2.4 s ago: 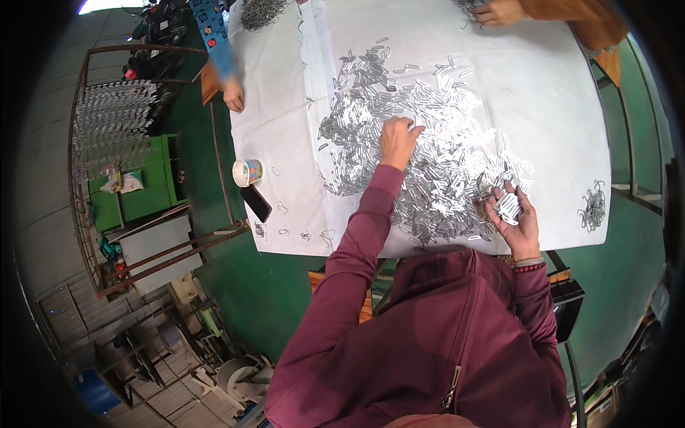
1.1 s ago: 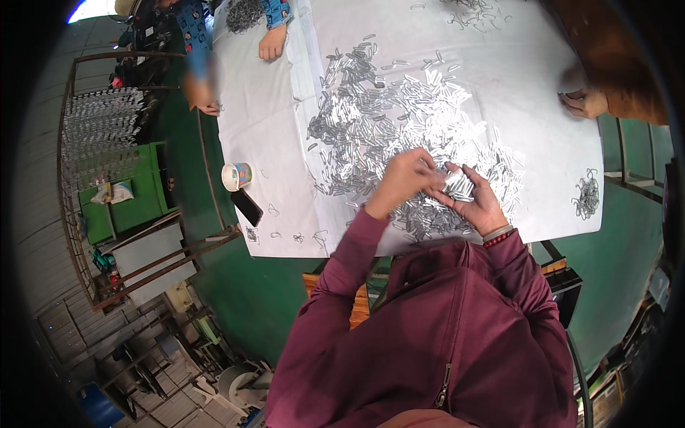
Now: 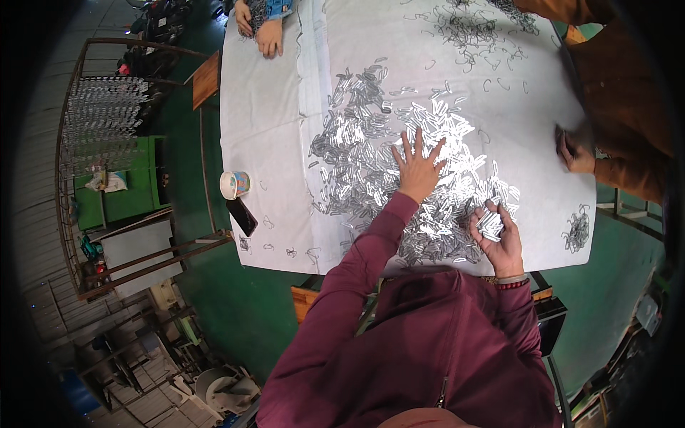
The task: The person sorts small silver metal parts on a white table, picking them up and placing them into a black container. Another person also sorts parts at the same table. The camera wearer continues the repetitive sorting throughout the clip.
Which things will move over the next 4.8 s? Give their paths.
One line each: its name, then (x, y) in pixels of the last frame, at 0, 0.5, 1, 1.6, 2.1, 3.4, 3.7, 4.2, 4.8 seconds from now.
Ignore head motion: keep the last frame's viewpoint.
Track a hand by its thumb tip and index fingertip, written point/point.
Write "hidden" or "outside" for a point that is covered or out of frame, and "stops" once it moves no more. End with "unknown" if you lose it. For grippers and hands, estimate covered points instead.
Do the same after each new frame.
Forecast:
handful of silver metal parts: (489, 224) (495, 218) (507, 217) (497, 213) (497, 215) (485, 220) (492, 224) (501, 218) (495, 209)
small clump of stuck silver parts: (386, 107) (386, 107) (386, 107) (386, 107) (386, 107) (386, 107) (386, 107) (391, 98) (285, 199)
left hand: (442, 162)/(442, 139) (413, 209)/(424, 195) (441, 156)/(434, 152) (391, 157)/(381, 137) (384, 119)/(377, 115) (385, 147)/(389, 142) (398, 122)/(398, 114) (393, 104)/(388, 97) (274, 202)/(274, 196)
right hand: (502, 208)/(488, 205) (505, 201)/(493, 198) (520, 201)/(508, 195) (509, 194)/(497, 188) (509, 196)/(497, 191) (496, 199)/(482, 198) (504, 204)/(491, 202) (510, 199)/(500, 194) (502, 192)/(491, 186)

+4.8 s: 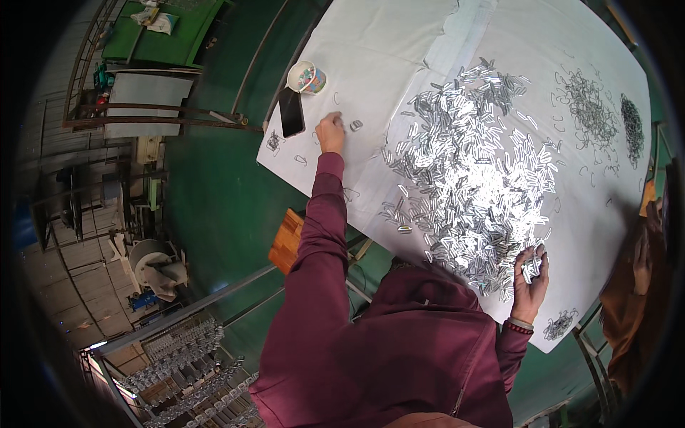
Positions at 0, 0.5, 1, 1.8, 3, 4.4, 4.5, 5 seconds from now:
handful of silver metal parts: (531, 266) (526, 271) (527, 274) (527, 273) (522, 272) (513, 264) (516, 265) (512, 271)
left hand: (335, 120)/(339, 115) (456, 146)/(441, 121) (430, 113)/(435, 104) (459, 133)/(456, 127) (455, 139)/(454, 134) (471, 177)/(482, 176) (476, 168)/(485, 162) (494, 126)/(500, 106)
right hand: (545, 258)/(541, 247) (540, 262)/(536, 251) (542, 264)/(537, 255) (544, 264)/(539, 253) (541, 262)/(534, 251) (534, 254)/(526, 247) (537, 255)/(530, 249) (530, 265)/(522, 256)

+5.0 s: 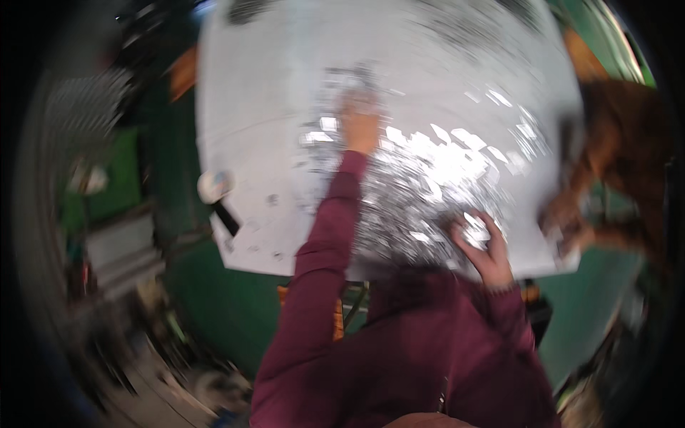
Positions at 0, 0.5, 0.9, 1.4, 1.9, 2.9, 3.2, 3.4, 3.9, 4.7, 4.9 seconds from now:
handful of silver metal parts: (475, 230) (457, 260) (501, 319) (498, 325) hidden hidden hidden hidden hidden hidden hidden
left hand: (378, 114)/(370, 93) (361, 135)/(358, 127) (350, 134)/(343, 134) (337, 142)/(337, 134) (400, 197)/(394, 194) (351, 157)/(345, 148) (342, 175)/(338, 162) (332, 158)/(331, 146) (344, 151)/(343, 145) (336, 153)/(334, 156) (344, 166)/(342, 156)
right hand: (481, 220)/(468, 217) (484, 254)/(468, 253) (520, 326)/(517, 316) (510, 357)/(508, 351) (533, 331)/(540, 321) (490, 274)/(491, 261) (481, 248)/(478, 236) (458, 236)/(454, 223) (389, 159)/(382, 147) (402, 165)/(393, 151) (420, 167)/(413, 161)

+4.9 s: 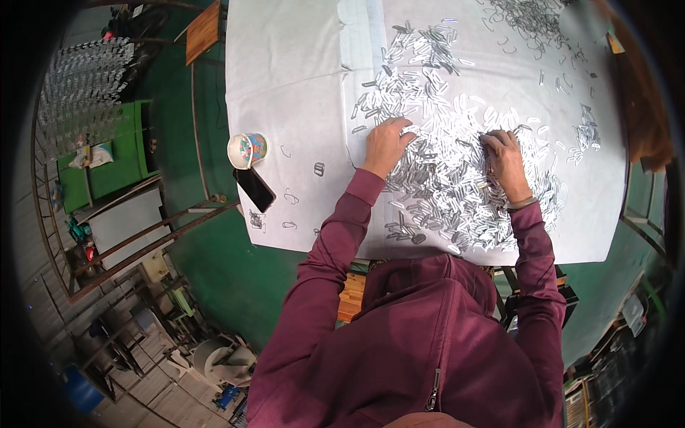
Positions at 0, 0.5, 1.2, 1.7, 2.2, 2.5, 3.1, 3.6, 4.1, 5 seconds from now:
small bunch of silver metal parts: hidden (491, 160) (496, 190) (474, 188) (511, 194) (487, 196) (499, 196) (499, 192) (504, 188) (503, 185)
left hand: (411, 135)/(409, 124) (428, 131)/(426, 119) (435, 134)/(433, 127) (476, 191)/(480, 178) (409, 106)/(407, 98) (415, 104)/(419, 90) (395, 94)/(388, 73) (419, 83)/(412, 58) (431, 130)/(441, 109) (458, 128)/(456, 101)
right hand: (491, 147)/(485, 139) (500, 154)/(496, 134) (509, 188)/(501, 173) (475, 165)/(457, 157) (515, 170)/(507, 180) (499, 176)/(494, 186) (506, 180)/(497, 184) (511, 174)/(498, 178) (515, 170)/(503, 172) (511, 165)/(501, 165)

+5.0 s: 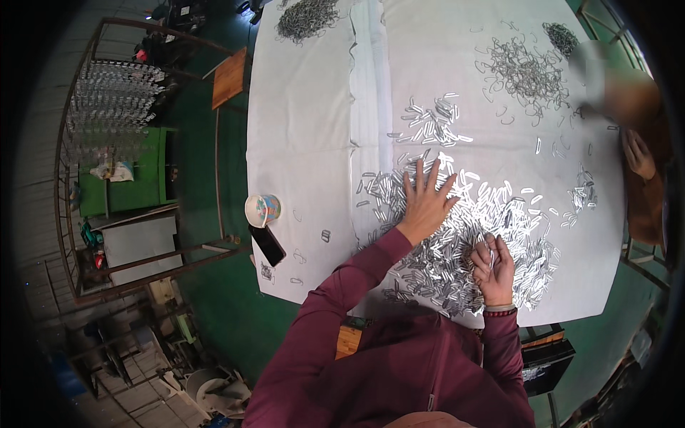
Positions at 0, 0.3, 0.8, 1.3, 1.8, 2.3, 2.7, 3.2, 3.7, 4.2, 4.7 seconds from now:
interlocked silver oval clips: hidden hidden hidden hidden hidden (448, 164) (439, 149) (417, 145) (407, 149) hidden hidden
left hand: (455, 200)/(454, 174) (438, 114)/(440, 100) (426, 143)/(424, 138) (418, 164)/(413, 140) (411, 151)/(409, 134) (440, 169)/(438, 157) (435, 166)/(432, 150) (411, 158)/(413, 148) (396, 150)/(398, 149) (414, 198)/(412, 169) (409, 200)/(410, 192)
right hand: (501, 236)/(491, 237) (505, 235)/(495, 235) (506, 234)/(497, 236) (501, 242)/(491, 243) (498, 249)/(488, 251) (482, 216)/(471, 208) (445, 152)/(445, 145) (427, 146)/(427, 148) (412, 147)/(422, 146) (479, 196)/(471, 193) (491, 259)/(481, 257)

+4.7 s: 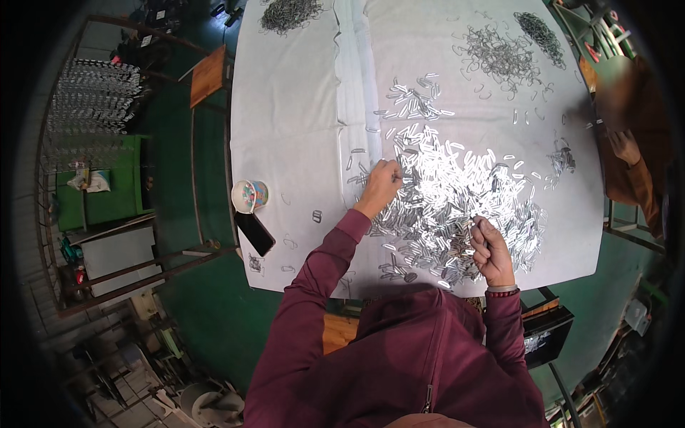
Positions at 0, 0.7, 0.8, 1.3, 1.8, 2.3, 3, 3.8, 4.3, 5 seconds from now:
small bunch of silver metal parts: (481, 230) (505, 229) (499, 223) (481, 182) (478, 200) (492, 215) (502, 223) (498, 224) (487, 216) (484, 195)
left hand: (397, 178)/(398, 170) (392, 103)/(390, 100) (395, 109)/(392, 107) (389, 95)/(386, 88) (414, 129)/(415, 127) (423, 152)/(425, 130) (424, 117)/(427, 98) (451, 134)/(449, 112) (394, 102)/(392, 98) (404, 111)/(402, 106)
right hand: (486, 222)/(476, 221) (513, 218)/(503, 215) (508, 206)/(492, 201) (487, 163)/(480, 165) (490, 182)/(468, 174) (493, 205)/(491, 206) (500, 215)/(496, 214) (497, 214)/(494, 212) (500, 200)/(488, 197) (489, 178)/(484, 181)

